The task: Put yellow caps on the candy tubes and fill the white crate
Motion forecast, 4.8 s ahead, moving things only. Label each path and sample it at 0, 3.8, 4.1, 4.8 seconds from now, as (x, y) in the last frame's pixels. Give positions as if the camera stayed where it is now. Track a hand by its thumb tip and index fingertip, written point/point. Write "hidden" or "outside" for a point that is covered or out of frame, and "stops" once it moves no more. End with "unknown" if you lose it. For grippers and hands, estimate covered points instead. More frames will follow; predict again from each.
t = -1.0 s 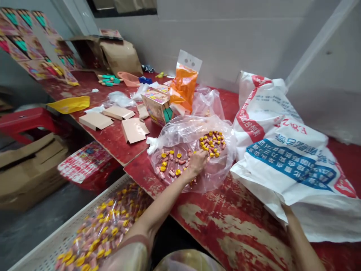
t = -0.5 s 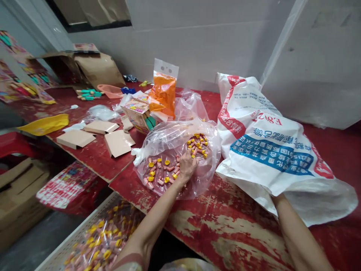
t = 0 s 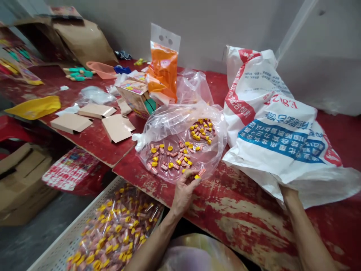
left hand: (199, 179)/(197, 172) (198, 134)/(199, 134) (194, 137)/(197, 137) (220, 194)/(218, 190)

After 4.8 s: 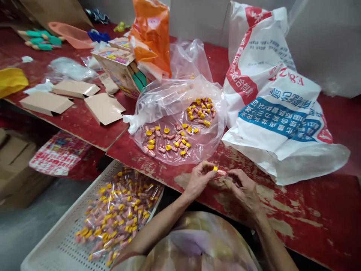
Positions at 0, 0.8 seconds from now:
right hand: (227, 180)/(225, 173) (238, 177)/(244, 172)

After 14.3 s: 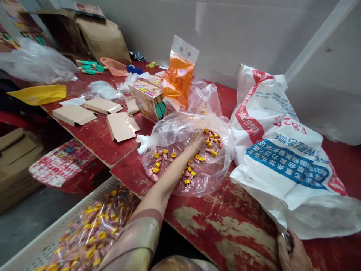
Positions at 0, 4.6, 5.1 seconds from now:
left hand: (203, 140)/(206, 139) (215, 156)/(218, 159) unknown

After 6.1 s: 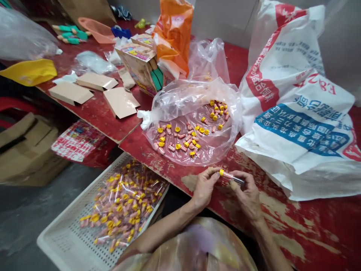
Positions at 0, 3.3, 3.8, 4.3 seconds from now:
pink candy piece with yellow cap: hidden (216, 131) (235, 183) (233, 181)
left hand: (222, 173)/(221, 170) (216, 133)/(215, 131) (231, 183)/(231, 184) (230, 182)/(231, 181)

